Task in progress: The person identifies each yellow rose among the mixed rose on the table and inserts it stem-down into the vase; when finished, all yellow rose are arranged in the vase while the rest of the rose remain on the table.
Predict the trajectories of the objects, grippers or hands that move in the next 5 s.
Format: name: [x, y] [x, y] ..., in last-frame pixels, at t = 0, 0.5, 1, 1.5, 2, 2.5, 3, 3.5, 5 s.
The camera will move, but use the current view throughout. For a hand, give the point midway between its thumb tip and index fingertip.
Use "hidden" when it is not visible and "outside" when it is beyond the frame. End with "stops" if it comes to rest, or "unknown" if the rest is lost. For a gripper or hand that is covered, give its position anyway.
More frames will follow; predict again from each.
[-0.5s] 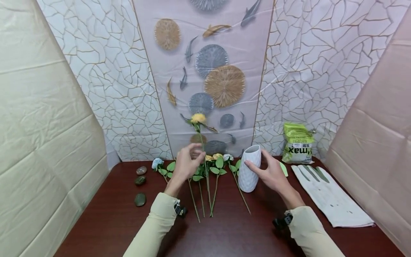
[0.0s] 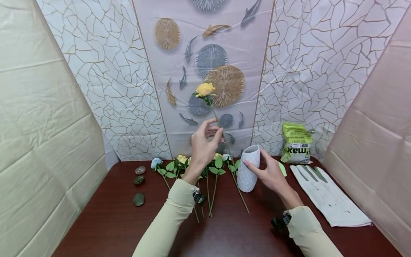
yellow rose: [205, 90] [212, 81] [252, 105] [259, 123] [262, 134] stops
yellow rose: [187, 159] [187, 159] [187, 159] [187, 159] [187, 159] [187, 159] [184, 157] [190, 135] [227, 108]
left hand: [225, 125] [236, 114] [251, 137] [252, 147] [231, 148] [194, 169] [194, 171] [203, 155] [240, 132]

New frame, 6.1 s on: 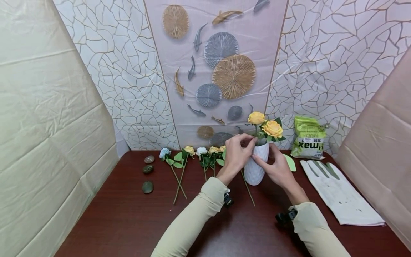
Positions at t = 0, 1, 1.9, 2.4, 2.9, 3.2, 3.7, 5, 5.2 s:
yellow rose: [223, 149] [223, 149] [225, 144] [220, 114] [200, 93] [199, 85] [216, 87] [212, 107] [216, 107]
left hand: [259, 139] [226, 165] [229, 167] [232, 151] [235, 123] [239, 116] [244, 122] [236, 121] [238, 123]

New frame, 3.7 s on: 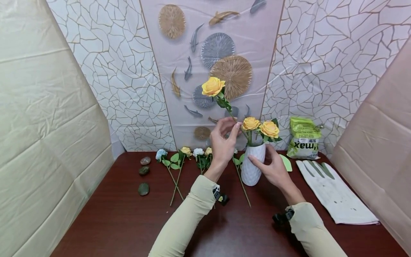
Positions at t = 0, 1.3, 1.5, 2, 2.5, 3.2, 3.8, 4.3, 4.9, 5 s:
yellow rose: [213, 87] [209, 108] [213, 108] [237, 125] [245, 120] [242, 122] stops
yellow rose: [209, 151] [209, 151] [209, 151] [209, 151] [209, 151] [209, 151] [209, 151] [213, 152] [208, 126] [205, 122]
left hand: [241, 123] [233, 122] [235, 123] [251, 139] [257, 139] [244, 145] [215, 169] [218, 171] [219, 151] [218, 147]

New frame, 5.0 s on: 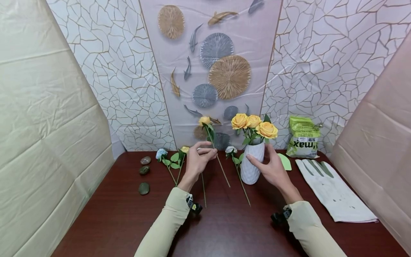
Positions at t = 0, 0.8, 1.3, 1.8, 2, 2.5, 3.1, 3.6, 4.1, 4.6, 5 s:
yellow rose: [205, 121] [186, 104] [224, 105] [242, 124] [244, 125] [255, 129] stops
left hand: [218, 146] [223, 119] [245, 128] [249, 135] [250, 134] [258, 138] [260, 140] [224, 144] [186, 156] [187, 166] [186, 160]

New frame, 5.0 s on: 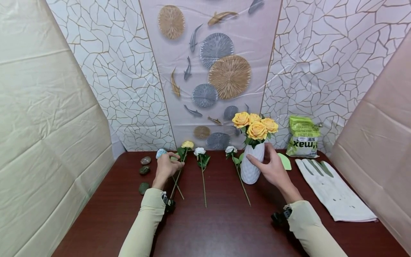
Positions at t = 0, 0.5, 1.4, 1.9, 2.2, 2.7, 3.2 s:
yellow rose: [187, 145] [187, 123] [201, 100] [205, 86] [213, 84] [234, 112] [240, 122]
left hand: [186, 160] [191, 147] [220, 127] [230, 115] [236, 113] [249, 132] [251, 141]

